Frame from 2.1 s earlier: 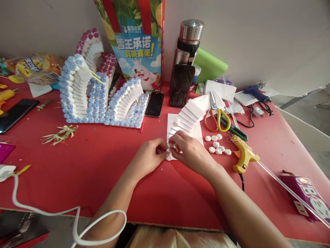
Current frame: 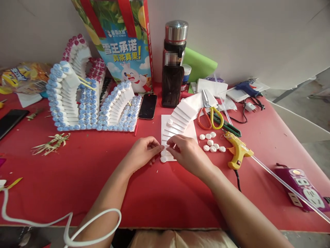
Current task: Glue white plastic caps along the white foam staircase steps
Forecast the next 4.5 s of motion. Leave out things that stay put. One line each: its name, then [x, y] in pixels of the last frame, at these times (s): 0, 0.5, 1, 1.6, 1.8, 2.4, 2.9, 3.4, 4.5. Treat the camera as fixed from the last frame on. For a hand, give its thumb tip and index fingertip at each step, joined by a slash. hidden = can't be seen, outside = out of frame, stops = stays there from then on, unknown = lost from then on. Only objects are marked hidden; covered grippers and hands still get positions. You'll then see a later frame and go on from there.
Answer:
left hand: [167, 147]/[160, 150] [165, 146]/[161, 151] [165, 145]/[162, 148] [166, 146]/[163, 144] [166, 147]/[164, 145] [167, 156]/[162, 156] [165, 158]/[162, 160] [166, 153]/[161, 153] [159, 139]/[155, 148]
right hand: [170, 148]/[169, 148] [167, 148]/[167, 150] [168, 149]/[167, 151] [169, 147]/[166, 149] [169, 148]/[167, 149] [169, 150]/[167, 149] [170, 150]/[169, 151] [174, 148]/[170, 148] [242, 165]/[252, 177]

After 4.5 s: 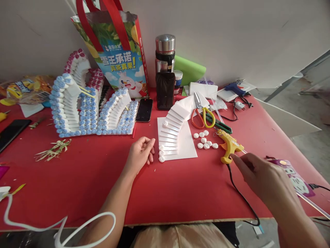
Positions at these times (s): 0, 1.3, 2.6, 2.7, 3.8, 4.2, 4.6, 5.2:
yellow hot glue gun: [230, 144] [247, 143] [253, 130] [249, 126] [199, 140] stops
white plastic cap: hidden hidden [208, 140] [189, 136] [166, 132] stops
left hand: [155, 139]/[151, 148] [207, 141]/[206, 139] [211, 143]/[208, 138] [193, 139]/[189, 133] [166, 134]/[164, 129] stops
right hand: [232, 158]/[242, 169] [240, 149]/[239, 151] [240, 138]/[238, 134] [234, 136]/[231, 133] [192, 147]/[194, 160] stops

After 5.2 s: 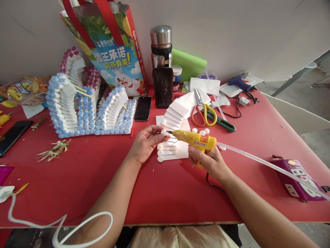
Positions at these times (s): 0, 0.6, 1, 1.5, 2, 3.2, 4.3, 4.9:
yellow hot glue gun: [198, 141] [197, 141] [197, 142] [196, 141] [200, 141] [198, 141] [247, 147] [248, 152]
right hand: [190, 148]/[193, 159] [189, 149]/[193, 159] [188, 148]/[194, 159] [189, 148]/[193, 159] [192, 147]/[196, 159] [191, 148]/[194, 159] [244, 143]/[234, 146] [246, 149]/[234, 149]

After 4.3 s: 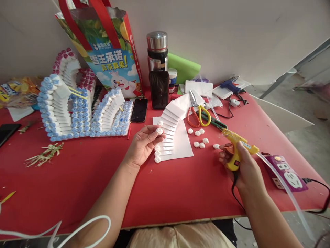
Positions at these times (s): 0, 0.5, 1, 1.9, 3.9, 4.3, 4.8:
white plastic cap: [159, 131] [161, 133] [158, 132] [152, 139] [154, 141] stops
left hand: [159, 133]/[159, 128] [158, 134]/[158, 130] [159, 136]/[160, 130] [152, 142]/[154, 136] [152, 145]/[154, 139] [155, 144]/[156, 140] [154, 144]/[157, 140]

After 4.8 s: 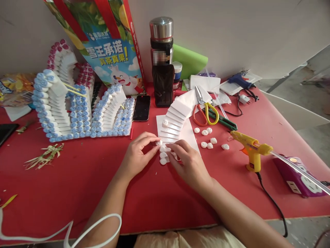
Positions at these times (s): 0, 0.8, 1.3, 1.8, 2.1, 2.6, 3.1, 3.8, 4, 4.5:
left hand: [159, 146]/[163, 141] [162, 145]/[163, 141] [161, 144]/[163, 141] [163, 144]/[163, 140] [163, 149]/[158, 146] [164, 152]/[159, 152] [164, 152]/[158, 152] [162, 150]/[159, 152] [162, 150]/[159, 153] [157, 144]/[156, 147]
right hand: [171, 154]/[166, 147] [170, 156]/[164, 149] [170, 156]/[164, 149] [171, 154]/[164, 148] [169, 143]/[161, 143] [170, 144]/[163, 148] [166, 146]/[167, 151] [165, 146]/[162, 147] [164, 146]/[163, 148] [174, 141]/[168, 140]

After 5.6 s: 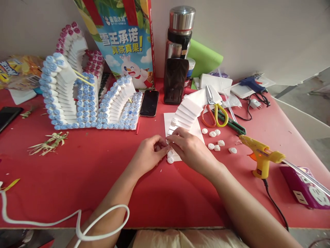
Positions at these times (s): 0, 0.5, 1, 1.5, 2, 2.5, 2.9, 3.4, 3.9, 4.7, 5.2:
right hand: [174, 143]/[167, 144] [173, 143]/[168, 146] [174, 143]/[168, 141] [192, 137]/[192, 135] [190, 142]/[190, 141] [190, 142]/[191, 143] [191, 142]/[190, 143] [178, 142]/[174, 143] [178, 142]/[175, 146] [180, 145]/[171, 146] [181, 145]/[173, 145]

